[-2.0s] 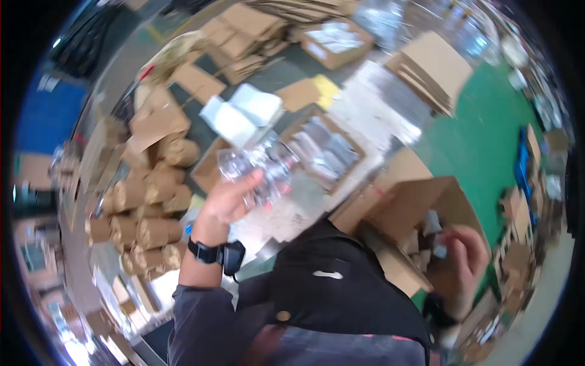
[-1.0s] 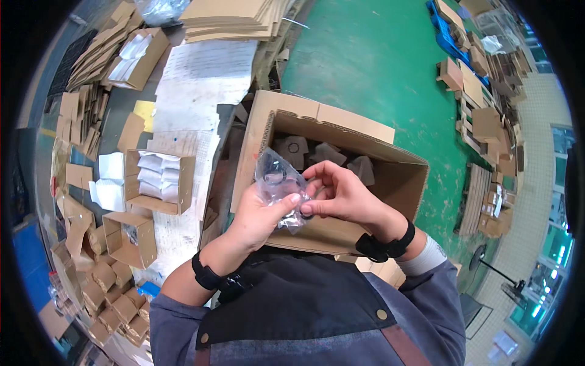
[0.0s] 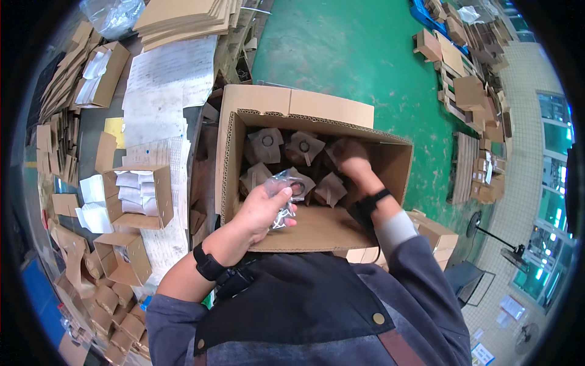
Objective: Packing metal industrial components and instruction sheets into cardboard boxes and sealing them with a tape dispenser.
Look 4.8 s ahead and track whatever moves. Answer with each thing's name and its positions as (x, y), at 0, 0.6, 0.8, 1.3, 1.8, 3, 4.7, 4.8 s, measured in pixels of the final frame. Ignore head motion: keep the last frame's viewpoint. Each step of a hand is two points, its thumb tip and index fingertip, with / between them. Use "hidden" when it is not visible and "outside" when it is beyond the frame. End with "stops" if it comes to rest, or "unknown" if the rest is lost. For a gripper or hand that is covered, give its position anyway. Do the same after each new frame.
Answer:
clear bags of metal rings: (286, 197) (286, 192) (266, 213) hidden hidden hidden hidden hidden
flat cardboard sheet: (181, 9) (181, 9) (181, 9) (181, 9) outside (331, 173) hidden hidden
cardboard grid divider: (65, 205) (65, 205) (65, 205) (65, 205) (65, 205) (65, 205) (50, 225) (45, 228)
left hand: (292, 190)/(297, 189) (289, 196)/(287, 184) (271, 182)/(275, 175) (169, 162)/(178, 141) (193, 31)/(189, 6) (75, 225)/(85, 159) (53, 228)/(56, 230) (49, 223)/(51, 224)
right hand: (333, 151)/(336, 150) (289, 187)/(284, 179) (300, 183)/(301, 173) (261, 181)/(265, 176) (374, 217)/(369, 192) (406, 191)/(387, 173) (419, 209)/(425, 203) (424, 201)/(432, 194)

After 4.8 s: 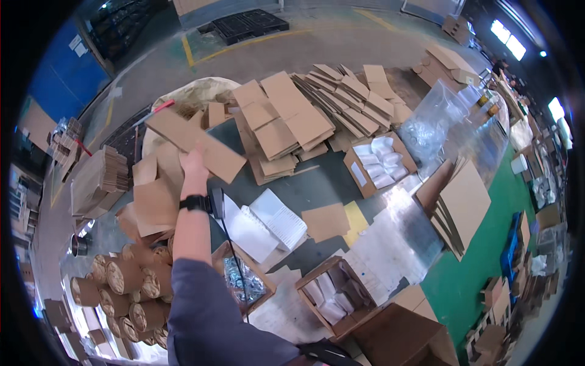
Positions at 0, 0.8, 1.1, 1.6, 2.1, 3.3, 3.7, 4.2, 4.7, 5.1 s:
cardboard grid divider: (197, 145) outside outside (419, 363) (399, 359) hidden hidden hidden hidden outside
brown paper-wrapped cylinder: hidden hidden hidden hidden hidden (115, 293) (119, 274) (169, 307) (170, 344) outside
brown paper-wrapped cylinder: hidden hidden hidden hidden hidden (157, 281) (157, 281) (162, 272) (166, 287) outside
brown paper-wrapped cylinder: hidden hidden hidden hidden hidden (136, 332) (132, 324) (136, 323) (79, 298) (124, 333)
brown paper-wrapped cylinder: hidden hidden hidden hidden hidden (115, 301) (115, 301) (115, 301) (116, 305) (142, 310)
left hand: (196, 139)/(191, 138) outside/(410, 365) outside outside/(385, 361) (403, 350)/(416, 335) (226, 357)/(213, 345) (166, 314)/(137, 299) (170, 321)/(150, 303) (100, 299)/(90, 279) (97, 281)/(105, 266)
right hand: outside outside outside outside/(438, 361) (410, 365)/(410, 361) (221, 360)/(205, 332) (135, 286)/(111, 253) (195, 310)/(173, 281) (194, 334)/(184, 295) outside

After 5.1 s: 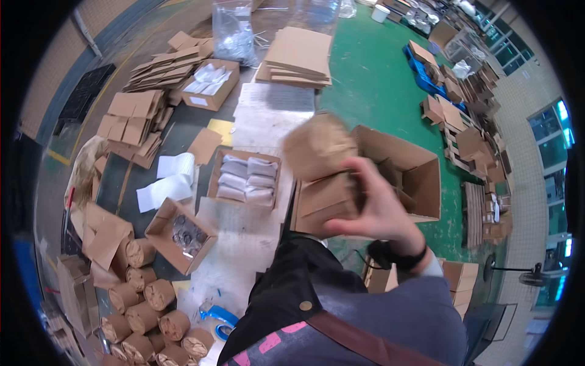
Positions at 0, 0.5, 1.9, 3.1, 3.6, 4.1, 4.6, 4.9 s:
brown paper-wrapped cylinder: (327, 203) (378, 182) (359, 198) stops
brown paper-wrapped cylinder: (318, 146) (373, 148) (362, 165) stops
brown paper-wrapped cylinder: (140, 348) (197, 309) (379, 208) (379, 200) hidden hidden hidden (383, 205)
brown paper-wrapped cylinder: (142, 323) (151, 264) (375, 148) (387, 175) stops
brown paper-wrapped cylinder: (135, 256) (135, 256) (135, 256) (135, 256) (135, 256) (139, 249) (379, 164) (426, 180)
brown paper-wrapped cylinder: (157, 299) (157, 299) (157, 299) (157, 299) (157, 299) (157, 296) (172, 296) (191, 251)
left hand: (111, 339)/(111, 327) (174, 330)/(159, 305) (402, 202)/(374, 166) (391, 186)/(383, 184) (182, 313)/(163, 329) (174, 283)/(144, 287) (180, 295)/(153, 283) (211, 267)/(162, 237)
right hand: (332, 226)/(340, 169) (380, 188)/(380, 162) (384, 188)/(378, 178) (443, 184)/(422, 178) (306, 252)/(281, 246) (151, 255)/(129, 243) (393, 185)/(384, 137) (426, 191)/(423, 166)

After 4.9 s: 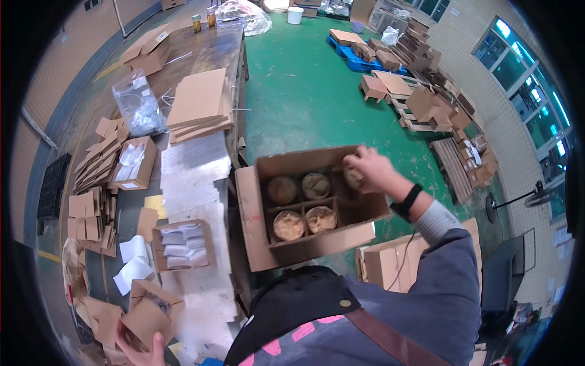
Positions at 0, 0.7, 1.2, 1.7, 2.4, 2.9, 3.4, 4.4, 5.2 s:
brown paper-wrapped cylinder: (357, 175) (342, 177) stops
brown paper-wrapped cylinder: (144, 325) (352, 212) (355, 209) (351, 209) (348, 214) stops
small open cardboard box: (183, 246) (183, 246) (183, 246) (183, 246) (183, 246) (183, 246) (192, 247) (198, 253) hidden
bunch of white pouches: hidden hidden hidden hidden hidden hidden (197, 246) (211, 253) (168, 245)
left hand: (159, 334)/(121, 320) (349, 227)/(361, 202) (359, 221)/(360, 191) (245, 223)/(243, 206) (206, 252)/(203, 251) (213, 254)/(198, 258) (209, 260)/(203, 256) (222, 261)/(210, 258) (179, 251)/(164, 240)
right hand: (363, 186)/(347, 161) (406, 185)/(403, 172) (379, 179)/(376, 168) (353, 212)/(363, 209) (334, 202)/(322, 196) (194, 236)/(192, 235) (221, 252)/(208, 244) (221, 251)/(203, 252) (170, 249)/(153, 223)

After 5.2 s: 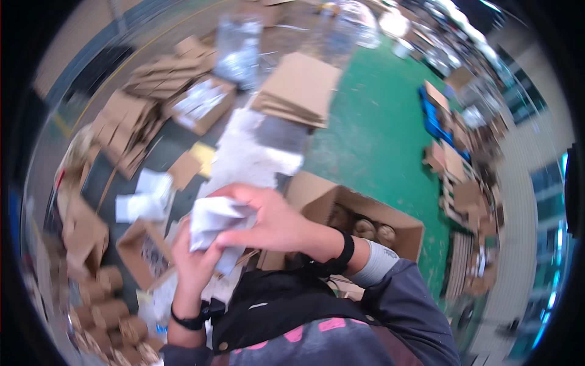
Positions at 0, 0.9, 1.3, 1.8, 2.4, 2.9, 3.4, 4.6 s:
small open cardboard box: hidden (276, 225) (276, 225) (276, 225) (219, 234) (232, 223) (225, 223) (222, 229)
bunch of white pouches: (219, 227) (340, 265) (343, 268) (385, 236) hidden hidden hidden (388, 234)
bunch of white pouches: hidden (222, 224) (222, 224) (222, 224) (222, 224) (226, 216) (229, 209) (334, 255)
left hand: (226, 237)/(211, 213) (350, 264)/(342, 254) (358, 254)/(344, 240) (346, 248)/(349, 241) (214, 231)/(201, 220) (226, 218)/(221, 213) (232, 218)/(219, 208) (347, 251)/(327, 227)
right hand: (227, 238)/(217, 197) (360, 266)/(348, 247) (365, 243)/(366, 229) (380, 241)/(385, 236) (374, 241)/(371, 243) (234, 211)/(229, 203) (234, 217)/(223, 208) (346, 251)/(334, 236)

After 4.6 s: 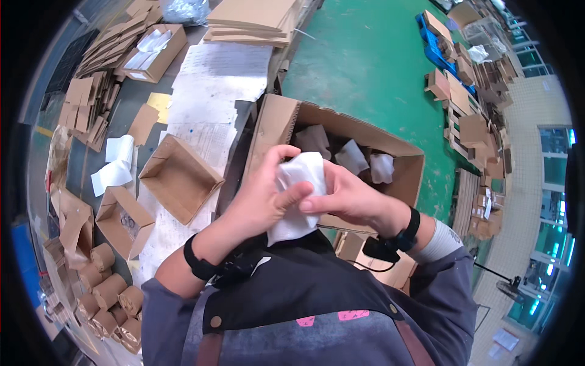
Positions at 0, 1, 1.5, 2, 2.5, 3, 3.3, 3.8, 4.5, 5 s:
small open cardboard box: (181, 178) (181, 178) (181, 178) (85, 149) (60, 161) stops
bunch of white pouches: (298, 195) (376, 197) (369, 204) (369, 204) (369, 204) (369, 204) (369, 204) hidden hidden hidden
long strip of white printed labels: (120, 152) (120, 152) (120, 152) (120, 152) (120, 152) (118, 134) (137, 129) (185, 137) (202, 156) (216, 152)
left hand: (308, 190)/(290, 158) (324, 197)/(319, 148) (208, 234)/(193, 211) (76, 218)/(63, 222) (138, 140)/(140, 153) (138, 122)/(137, 131) (207, 141)/(219, 129) (186, 167)/(190, 149) (217, 172)/(234, 165) (189, 178)/(232, 177)
right hand: (311, 190)/(301, 169) (368, 216)/(365, 196) (374, 198)/(380, 197) (371, 202)/(369, 199) (383, 177)/(383, 173) (375, 193)/(376, 182) (328, 167)/(323, 140) (248, 156)/(249, 115) (266, 194)/(248, 162) (298, 189)/(289, 182)

